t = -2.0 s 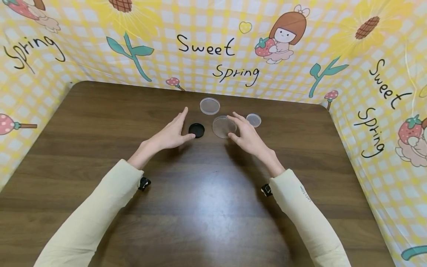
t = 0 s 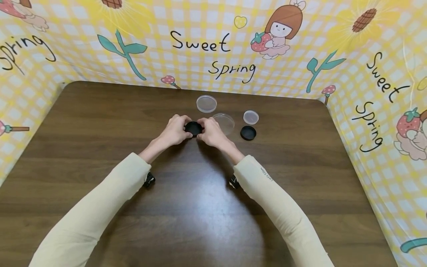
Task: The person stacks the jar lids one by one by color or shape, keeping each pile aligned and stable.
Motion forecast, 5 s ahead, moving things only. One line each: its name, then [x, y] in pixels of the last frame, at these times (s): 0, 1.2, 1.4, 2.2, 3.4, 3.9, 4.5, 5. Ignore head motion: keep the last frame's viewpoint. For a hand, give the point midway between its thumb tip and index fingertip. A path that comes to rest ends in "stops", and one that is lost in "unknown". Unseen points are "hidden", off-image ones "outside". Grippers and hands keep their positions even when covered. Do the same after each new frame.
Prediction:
black jar lid: [193, 128] [196, 139] [195, 141] [195, 149] [196, 151] stops
left hand: [185, 128] [188, 139] [188, 141] [187, 148] [186, 151] [185, 151] [186, 148] [187, 142]
right hand: [191, 128] [194, 139] [194, 141] [194, 148] [195, 150] [195, 150] [201, 151] [211, 152]

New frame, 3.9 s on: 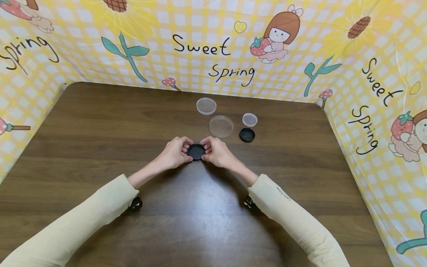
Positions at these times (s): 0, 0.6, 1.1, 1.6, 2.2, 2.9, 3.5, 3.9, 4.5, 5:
left hand: [185, 151] [186, 149] [187, 143] [195, 138] [221, 135] [238, 135] [238, 134] [241, 134] stops
right hand: [195, 151] [201, 152] [210, 153] [226, 150] [241, 142] [248, 135] stops

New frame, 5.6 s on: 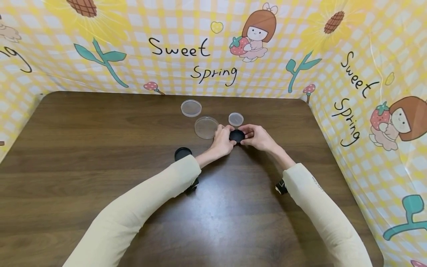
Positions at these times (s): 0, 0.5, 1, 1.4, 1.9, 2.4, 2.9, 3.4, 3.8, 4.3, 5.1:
black jar lid: [237, 136] [235, 138] [231, 138] [227, 139] [219, 143] [214, 145] [205, 146] [192, 151] [185, 152] stops
left hand: [228, 135] [226, 137] [221, 138] [217, 139] [210, 142] [205, 144] [196, 147] [182, 151] [175, 152] [173, 153] [172, 154]
right hand: [233, 136] [232, 138] [227, 138] [222, 139] [215, 143] [211, 145] [203, 147] [189, 150] [183, 152] [181, 153] [180, 153]

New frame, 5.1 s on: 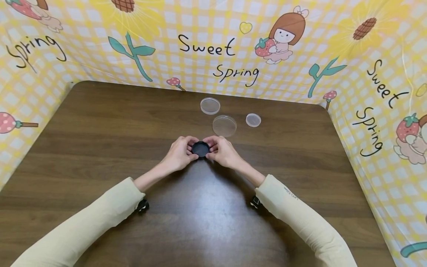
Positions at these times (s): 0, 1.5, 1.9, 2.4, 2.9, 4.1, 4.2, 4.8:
left hand: [191, 148] [192, 143] [193, 137] [198, 129] [205, 125] [211, 124] stops
right hand: [199, 149] [205, 147] [215, 141] [228, 134] [230, 130] [224, 125] stops

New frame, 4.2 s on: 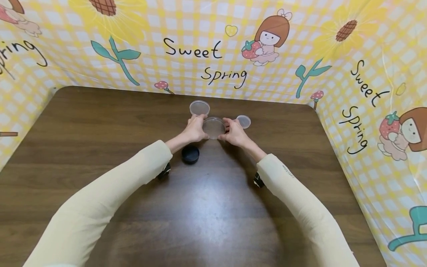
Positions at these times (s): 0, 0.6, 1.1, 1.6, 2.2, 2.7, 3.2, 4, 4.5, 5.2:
large clear lid: [213, 128] [213, 128] [214, 133] [217, 137] [225, 145] [229, 151] [231, 155] stops
left hand: [201, 127] [201, 128] [201, 132] [204, 137] [212, 144] [218, 149] [220, 153] [218, 153] [217, 152] [207, 135]
right hand: [214, 128] [214, 128] [213, 132] [218, 137] [226, 145] [231, 150] [232, 153] [232, 154] [231, 153] [225, 141]

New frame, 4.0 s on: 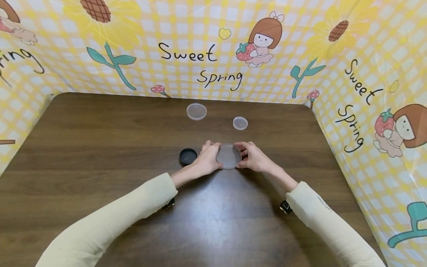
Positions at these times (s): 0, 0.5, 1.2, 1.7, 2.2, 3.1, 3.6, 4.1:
left hand: [216, 155] [215, 154] [203, 137] [183, 124] [178, 117] [185, 112] stops
right hand: [229, 155] [228, 154] [223, 143] [213, 132] [205, 119] [199, 112] [195, 111] [195, 112]

